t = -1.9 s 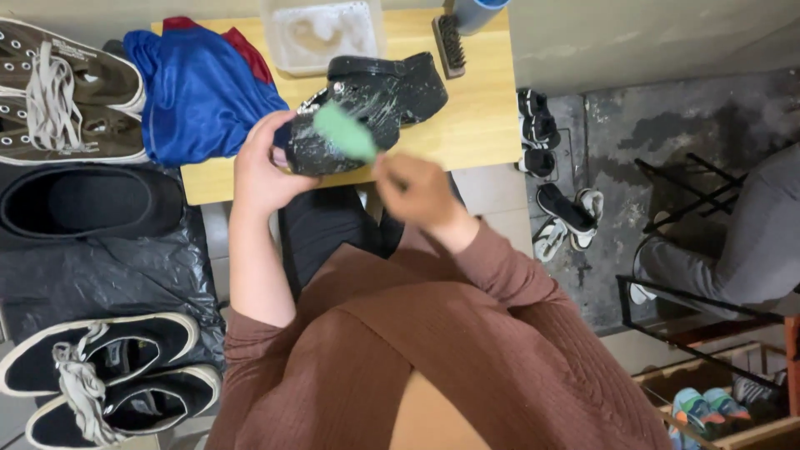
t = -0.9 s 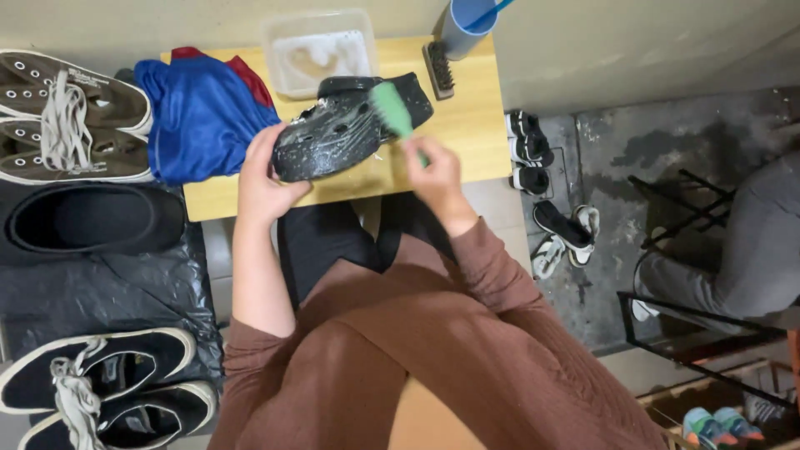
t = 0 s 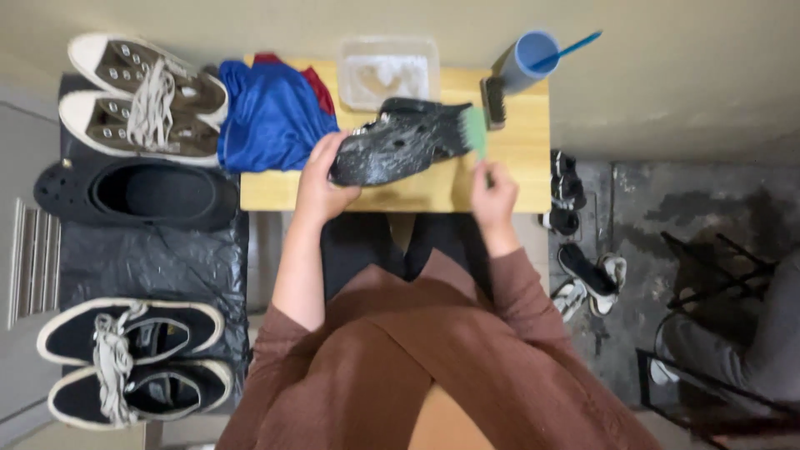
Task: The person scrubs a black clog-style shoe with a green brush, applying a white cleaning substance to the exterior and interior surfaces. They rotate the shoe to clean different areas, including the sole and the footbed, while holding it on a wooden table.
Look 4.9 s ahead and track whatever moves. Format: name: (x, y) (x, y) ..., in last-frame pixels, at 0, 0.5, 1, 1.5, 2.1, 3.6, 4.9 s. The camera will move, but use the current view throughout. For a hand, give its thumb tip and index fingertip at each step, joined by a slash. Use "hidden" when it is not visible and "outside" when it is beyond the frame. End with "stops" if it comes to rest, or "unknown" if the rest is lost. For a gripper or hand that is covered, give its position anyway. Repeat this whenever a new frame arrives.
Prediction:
green scrub brush: (476, 134) (436, 150) (460, 135) (470, 135) (464, 143) (444, 156) (481, 148)
left hand: (357, 187)/(348, 132) (354, 189)/(347, 136) (347, 192)/(346, 141) (340, 193)/(340, 141) (336, 192)/(341, 141) (333, 195)/(342, 143) (340, 198)/(342, 145)
right hand: (482, 165)/(479, 175) (452, 183)/(453, 194) (462, 167)/(461, 174) (476, 166)/(471, 171) (468, 178)/(465, 189) (457, 184)/(455, 201) (480, 179)/(477, 188)

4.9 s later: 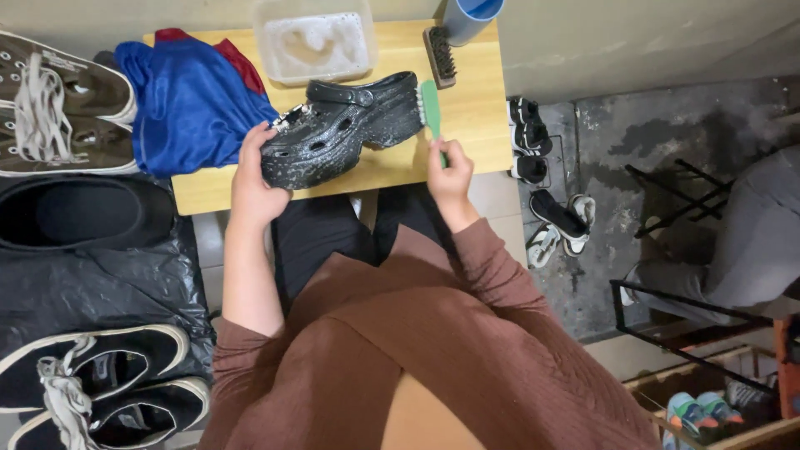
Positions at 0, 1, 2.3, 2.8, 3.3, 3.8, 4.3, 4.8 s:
black platform clog with charms: (342, 127) (346, 128) (360, 143) stops
left hand: (285, 190)/(274, 131) (292, 194)/(274, 133) (333, 195)/(291, 124) (332, 195)/(289, 131) stops
right hand: (435, 145)/(434, 155) (443, 143)/(446, 152) (448, 130)/(451, 142) (442, 120)/(448, 129) (443, 119)/(451, 125) (460, 132)/(466, 136) (445, 121)/(449, 128) (447, 116)/(451, 126)

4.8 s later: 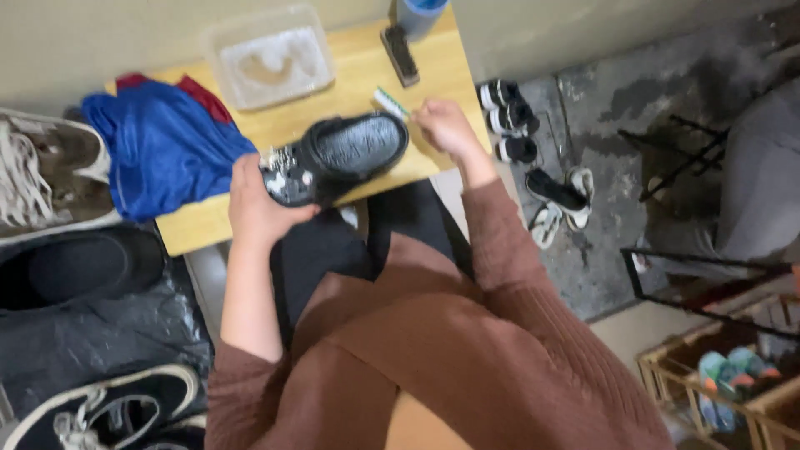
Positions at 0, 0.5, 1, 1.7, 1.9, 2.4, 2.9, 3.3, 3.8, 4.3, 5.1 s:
green scrub brush: (392, 105) (394, 104) (393, 129) (347, 139) (357, 154) (341, 139) (344, 144) (346, 149) (351, 148) (383, 124) (372, 154)
right hand: (415, 114)/(421, 123) (414, 118)/(420, 126) (423, 144)/(423, 149) (366, 139)/(376, 140) (383, 148)/(375, 148) (353, 140)/(355, 135) (345, 164)/(345, 163) (356, 151)/(358, 148) (374, 152)/(375, 154) (410, 129)/(412, 127) (401, 156)/(402, 158)

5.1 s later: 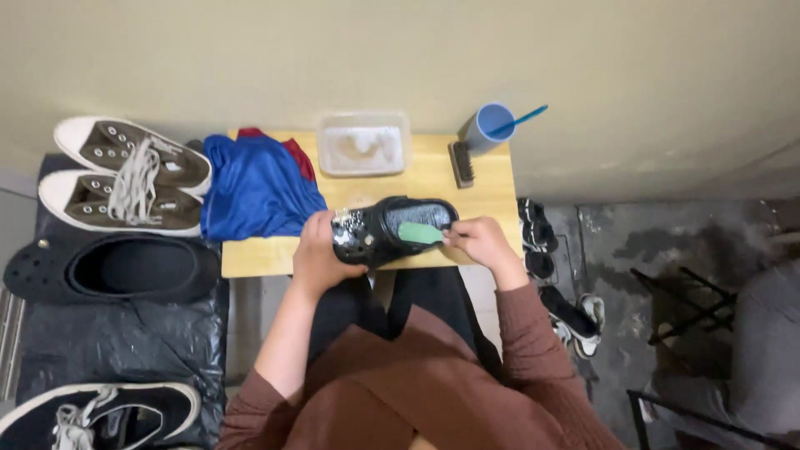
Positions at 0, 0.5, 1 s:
green scrub brush: (424, 233) (425, 220) (436, 212)
right hand: (449, 241)/(448, 242) (444, 229)/(442, 229) (457, 222)/(455, 219)

